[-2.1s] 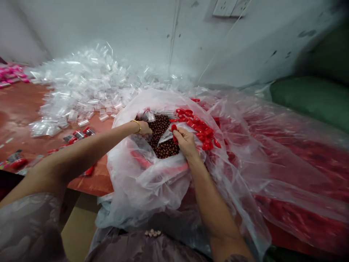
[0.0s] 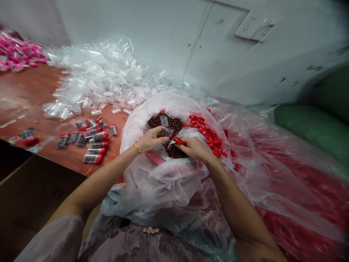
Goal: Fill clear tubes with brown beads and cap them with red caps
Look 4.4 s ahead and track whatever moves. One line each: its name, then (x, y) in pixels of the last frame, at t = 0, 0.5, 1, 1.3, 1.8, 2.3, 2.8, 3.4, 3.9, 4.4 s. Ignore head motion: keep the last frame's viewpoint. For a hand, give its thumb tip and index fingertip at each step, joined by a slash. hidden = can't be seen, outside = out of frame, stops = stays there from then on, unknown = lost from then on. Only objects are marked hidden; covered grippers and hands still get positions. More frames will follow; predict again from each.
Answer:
clear plastic tube: (166, 134) (165, 135) (166, 135) (166, 136) (166, 137) (164, 137) (166, 140) (163, 133) (163, 130) (157, 124)
red cap: (178, 140) (182, 125) (174, 130) (173, 132) (174, 134) (172, 135) (174, 139) (182, 139) (171, 151) (172, 151)
left hand: (172, 140)/(169, 135) (171, 142)/(171, 136) (171, 141)/(169, 139) (171, 141)/(169, 140) (173, 142)/(168, 142) (173, 144)/(166, 142) (174, 150)/(167, 147) (172, 138)/(171, 135) (170, 134)/(169, 132) (164, 127)/(164, 125)
right hand: (177, 144)/(179, 149) (173, 127)/(172, 129) (174, 133)/(171, 128) (175, 135)/(169, 134) (176, 135)/(169, 129) (173, 136)/(168, 130) (179, 126)/(171, 138) (184, 123)/(179, 138) (172, 144)/(177, 148) (157, 149)/(155, 147)

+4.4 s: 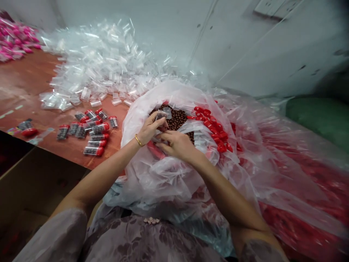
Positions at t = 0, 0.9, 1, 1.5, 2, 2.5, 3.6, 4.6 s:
clear plastic tube: (160, 116) (166, 119) (166, 121) (168, 127) (166, 129) (167, 135) hidden hidden
red cap: (175, 144) (176, 145) (176, 143) (180, 120) (173, 124) (175, 133) hidden hidden
left hand: (168, 119)/(167, 118) (169, 125)/(170, 120) (171, 127)/(171, 122) (174, 133)/(173, 127) (174, 134)/(169, 132) (173, 142)/(167, 140) (118, 117)/(117, 113) (173, 128)/(170, 128)
right hand: (159, 142)/(157, 140) (179, 141)/(178, 139) (178, 145)/(177, 143) (180, 127)/(177, 120) (174, 130)/(167, 121) (185, 107)/(166, 114) unknown

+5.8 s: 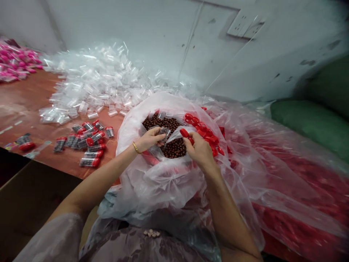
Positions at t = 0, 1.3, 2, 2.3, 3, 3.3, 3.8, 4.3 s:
clear plastic tube: (164, 132) (162, 135) (163, 140) (165, 147) (95, 137) hidden hidden hidden
red cap: (184, 133) (168, 131) (169, 138) (172, 146) (101, 134) hidden hidden hidden
clear plastic tube: hidden (154, 129) (154, 129) (154, 129) (154, 129) (154, 129) (160, 130) (161, 130)
left hand: (170, 136)/(165, 135) (171, 141)/(164, 138) (170, 148)/(166, 144) (168, 153)/(164, 150) (104, 137)/(98, 137) (131, 126)/(134, 124) (157, 132)/(156, 131) (166, 130)/(167, 129)
right hand: (184, 138)/(184, 136) (171, 136)/(165, 128) (177, 129)/(168, 137) (170, 119)/(160, 121) (200, 135)/(203, 134) (199, 135)/(202, 135) (181, 131)/(181, 130) (183, 131)/(182, 129)

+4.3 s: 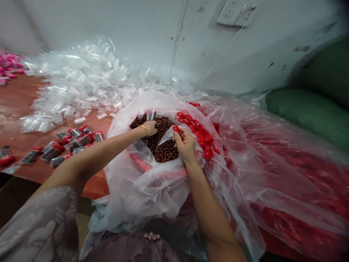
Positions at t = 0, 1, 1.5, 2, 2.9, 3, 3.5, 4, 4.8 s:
clear plastic tube: (152, 132) (154, 133) (153, 136) (153, 136) (150, 139) (150, 139) (150, 140) (149, 139) (152, 145)
red cap: (176, 129) (167, 125) (164, 126) (160, 130) (157, 135) (155, 134) (157, 134) (155, 135) (157, 143)
red cap: hidden hidden hidden hidden (165, 143) (163, 145) (165, 140) (163, 143) (168, 150)
left hand: (158, 132)/(159, 129) (159, 143)/(159, 135) (161, 143)/(159, 137) (163, 143)/(157, 142) (163, 143)/(154, 145) (163, 142)/(154, 143) (161, 144)/(155, 145) (157, 147)/(155, 145) (157, 152)/(155, 149)
right hand: (174, 132)/(173, 130) (165, 129)/(165, 125) (166, 132)/(163, 125) (168, 135)/(161, 127) (160, 143)/(155, 132) (161, 144)/(155, 130) (161, 140)/(156, 131) (161, 144)/(154, 133) (168, 131)/(160, 130)

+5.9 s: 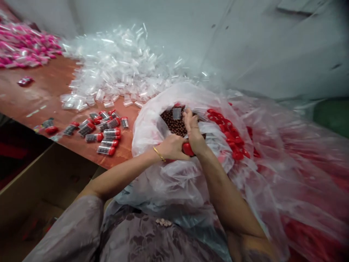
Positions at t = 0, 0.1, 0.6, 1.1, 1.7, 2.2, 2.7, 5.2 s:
red cap: (187, 148) (185, 149) (152, 129) hidden hidden hidden hidden hidden
bead-filled tube with red cap: hidden hidden hidden hidden hidden (146, 127) (169, 138) hidden
left hand: (189, 157)/(183, 154) (189, 157)/(184, 153) (154, 119)/(152, 133) (132, 128)/(130, 136) (108, 123)/(106, 122) (148, 131)/(147, 128) (173, 144)/(168, 138) unknown
right hand: (199, 115)/(185, 103) (186, 119)/(181, 106) (207, 135)/(194, 128) (205, 138)/(192, 134) (201, 138)/(190, 136) (168, 144)/(181, 118) (159, 147)/(170, 127) (211, 117)/(214, 112)

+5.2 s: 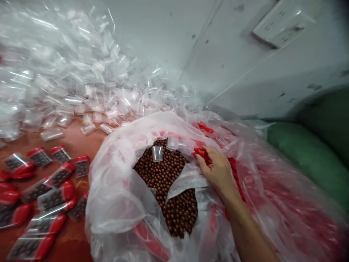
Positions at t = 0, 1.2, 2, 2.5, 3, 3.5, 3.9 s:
clear plastic tube: hidden hidden (149, 196) (158, 189) (167, 182) (176, 175) (172, 180)
red cap: (201, 154) (175, 182) (179, 185) (179, 186) (182, 189) (196, 191) (202, 176)
right hand: (198, 156)/(200, 147) (176, 185)/(169, 177) (180, 186)/(173, 178) (181, 187)/(173, 179) (184, 190)/(175, 181) (190, 190)/(186, 181) (205, 184)/(195, 174)

